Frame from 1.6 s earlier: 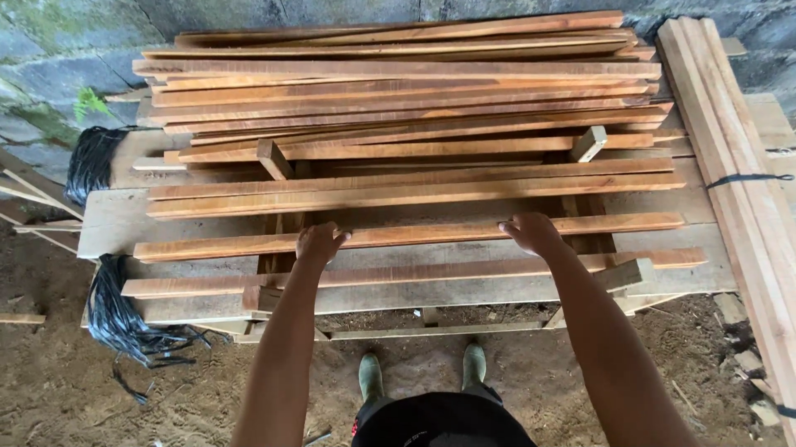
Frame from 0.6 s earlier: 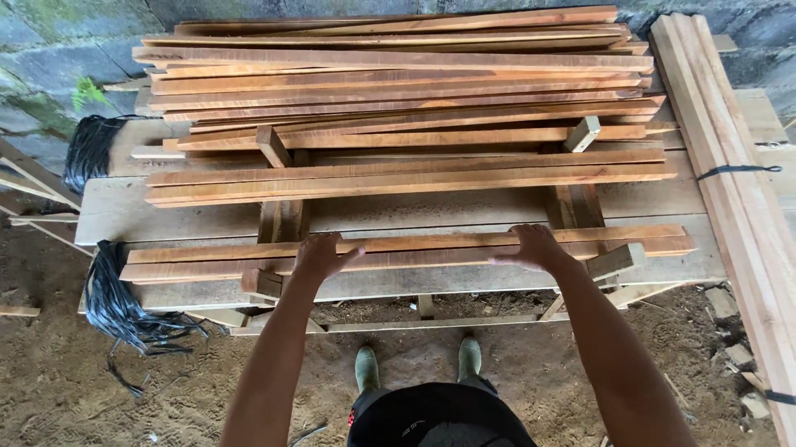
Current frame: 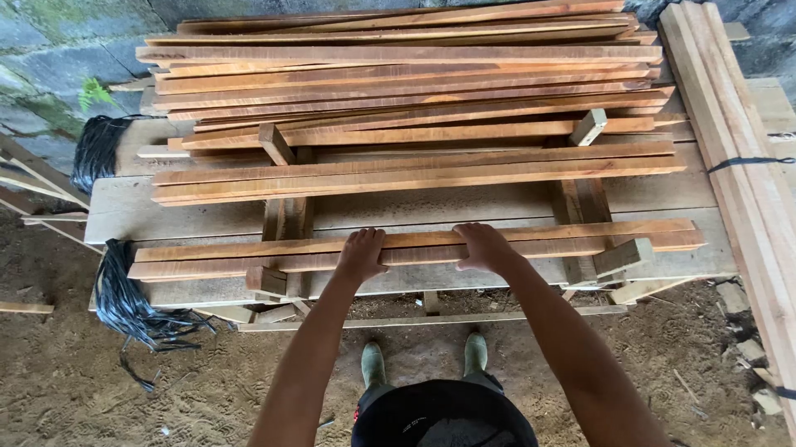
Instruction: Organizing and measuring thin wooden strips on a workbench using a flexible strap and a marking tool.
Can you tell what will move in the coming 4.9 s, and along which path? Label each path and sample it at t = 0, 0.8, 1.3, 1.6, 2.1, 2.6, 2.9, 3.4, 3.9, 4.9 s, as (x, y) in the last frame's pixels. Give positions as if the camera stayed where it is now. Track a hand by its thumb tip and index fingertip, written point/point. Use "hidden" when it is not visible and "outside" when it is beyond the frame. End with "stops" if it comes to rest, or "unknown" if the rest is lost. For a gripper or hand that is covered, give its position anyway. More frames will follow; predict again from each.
orange wooden strip with dark streaks: (414, 240) (417, 238) (399, 239) (391, 239) (392, 231) (412, 227) stops
left hand: (384, 271)/(381, 238) (387, 268)/(381, 236) (349, 231)/(338, 246) (346, 234)/(339, 247) (349, 227)/(348, 231) (341, 228)/(349, 226) (345, 226)/(357, 230) (352, 225)/(355, 230) (347, 224)/(353, 225) (345, 204)/(342, 206)
right hand: (462, 270)/(456, 231) (478, 227)/(496, 243) (468, 227)/(485, 240) (473, 218)/(486, 241) (492, 213)/(498, 226) (496, 218)/(496, 212) (496, 214)/(495, 215) (496, 214)/(497, 216) (493, 213)/(493, 216) (501, 195)/(502, 206)

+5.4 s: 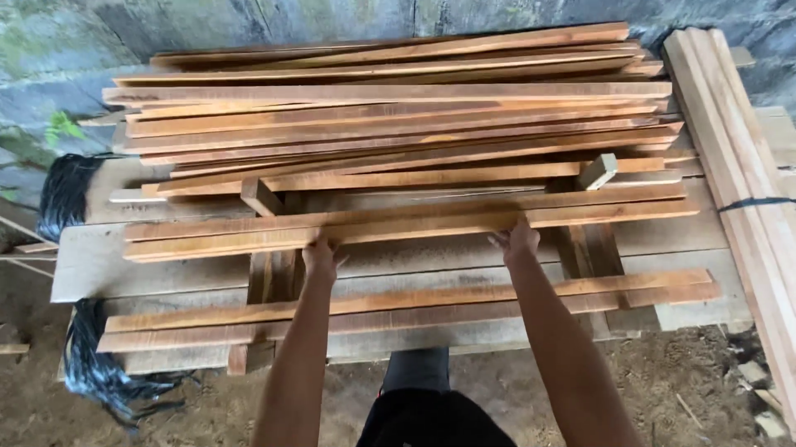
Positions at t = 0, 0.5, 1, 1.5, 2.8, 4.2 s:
light golden wooden strip: (413, 226) (414, 229) (416, 240) (420, 244) (432, 297) (414, 284)
left hand: (324, 230)/(328, 237) (324, 235)/(327, 240) (337, 227)/(337, 224) (339, 245)/(328, 245) (416, 293)/(401, 285) (328, 265)/(318, 285)
right hand: (523, 213)/(520, 224) (521, 214)/(517, 225) (495, 214)/(500, 214) (497, 239)/(505, 234) (449, 286)/(461, 291) (516, 261)/(527, 267)

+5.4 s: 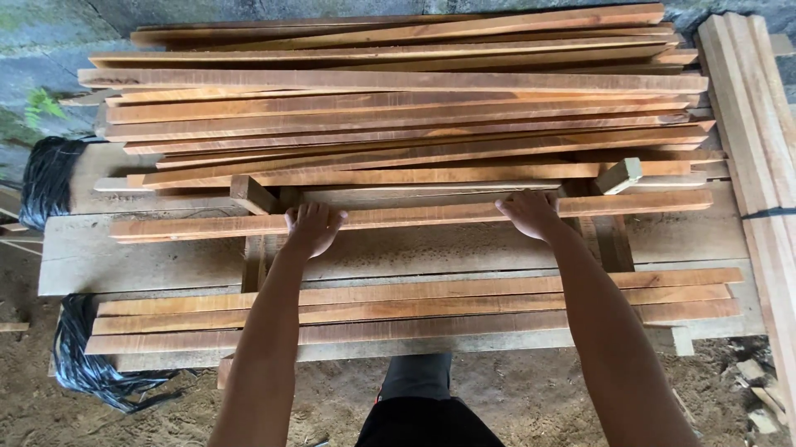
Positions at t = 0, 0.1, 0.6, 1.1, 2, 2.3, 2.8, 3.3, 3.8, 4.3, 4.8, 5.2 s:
reddish-brown wooden strip: (414, 216) (414, 217) (415, 219) (415, 219) (414, 252) (422, 258) (426, 259) (411, 263) (418, 262) (419, 261) (427, 262) (438, 259)
left hand: (344, 218)/(329, 222) (341, 216)/(328, 221) (344, 214)/(331, 221) (340, 213)/(329, 219) (338, 246)/(327, 248) (342, 258)/(333, 260) (420, 260)/(413, 260) (326, 265)/(328, 260) (324, 263)/(320, 263) (325, 262)/(319, 262) (411, 263)/(394, 260) (426, 260)/(410, 254)
right hand: (506, 215)/(506, 215) (508, 210)/(507, 213) (502, 211)/(506, 210) (499, 205)/(509, 209) (499, 242)/(514, 250) (507, 255)/(520, 257) (425, 265)/(439, 262) (521, 262)/(540, 270) (522, 260)/(532, 250) (519, 259)/(534, 251) (475, 269)/(500, 268) (465, 256)/(475, 254)

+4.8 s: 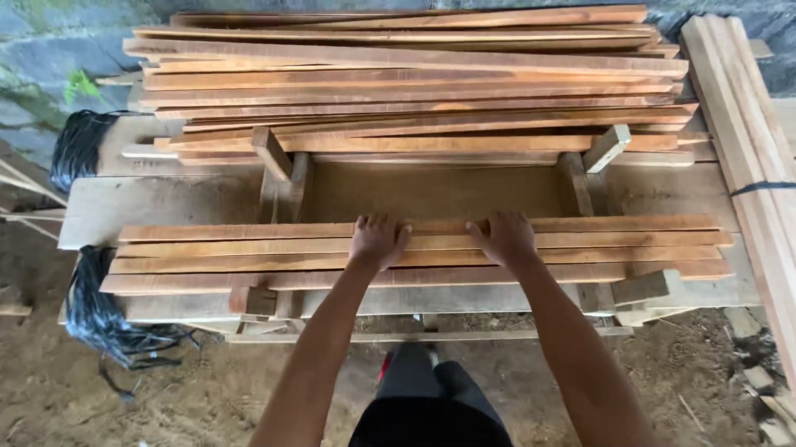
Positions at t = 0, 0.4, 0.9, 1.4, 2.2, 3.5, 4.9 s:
left hand: (407, 230)/(391, 229) (422, 223)/(406, 222) (361, 229)/(358, 225) (331, 221)/(323, 230) (339, 226)/(333, 226) (347, 239)/(339, 226) (345, 236)/(338, 224)
right hand: (468, 230)/(493, 231) (459, 220)/(469, 219) (490, 217)/(503, 212) (523, 218)/(534, 213) (519, 219)/(529, 219) (505, 240)/(519, 222) (506, 237)/(520, 219)

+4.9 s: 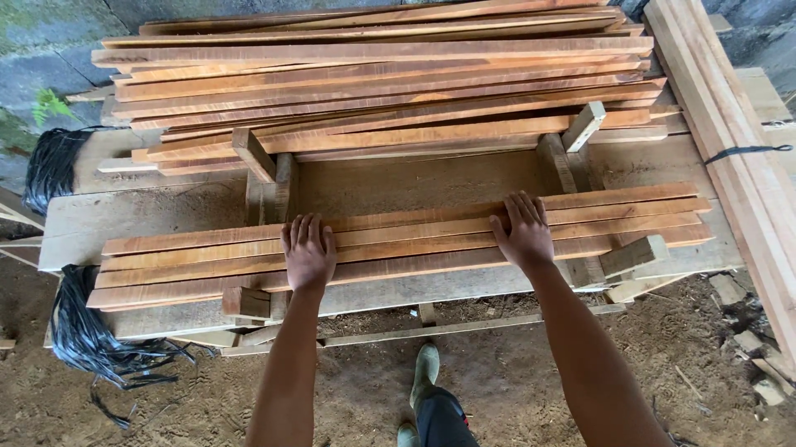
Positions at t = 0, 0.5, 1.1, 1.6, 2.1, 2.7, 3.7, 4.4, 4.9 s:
left hand: (327, 228)/(319, 217) (326, 230)/(319, 217) (327, 229)/(320, 218) (326, 227)/(318, 215) (310, 218)/(304, 230) (370, 226)/(362, 225) (392, 226)/(380, 228) (384, 220)/(374, 226) (379, 214)/(363, 214)
right hand: (492, 217)/(505, 197) (493, 219)/(506, 200) (492, 219)/(505, 200) (492, 219)/(506, 199) (508, 205)/(520, 206) (447, 218)/(464, 215) (442, 224)/(455, 216) (508, 206)/(525, 208) (480, 215)/(501, 209)

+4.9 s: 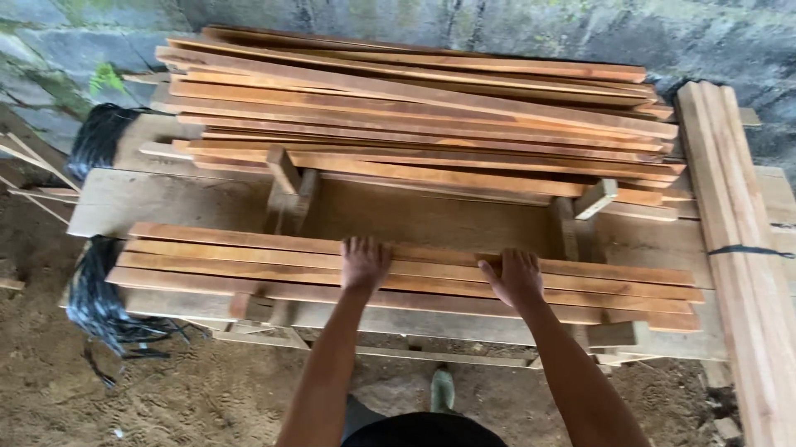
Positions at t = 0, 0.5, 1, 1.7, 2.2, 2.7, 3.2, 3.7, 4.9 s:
left hand: (387, 246)/(373, 241) (301, 245)/(302, 239) (256, 240)/(246, 237) (260, 239)/(254, 236) (272, 256)/(270, 227) (144, 229)/(161, 212) (161, 237)/(180, 224) (181, 241)/(193, 225) (68, 195)/(79, 198)
right hand: (481, 266)/(503, 264) (364, 255)/(386, 250) (366, 256)/(391, 248) (369, 249)/(387, 245) (290, 250)/(316, 230) (249, 246)/(294, 237) (227, 255)/(245, 223) (212, 251)/(243, 222) (212, 248)/(242, 220)

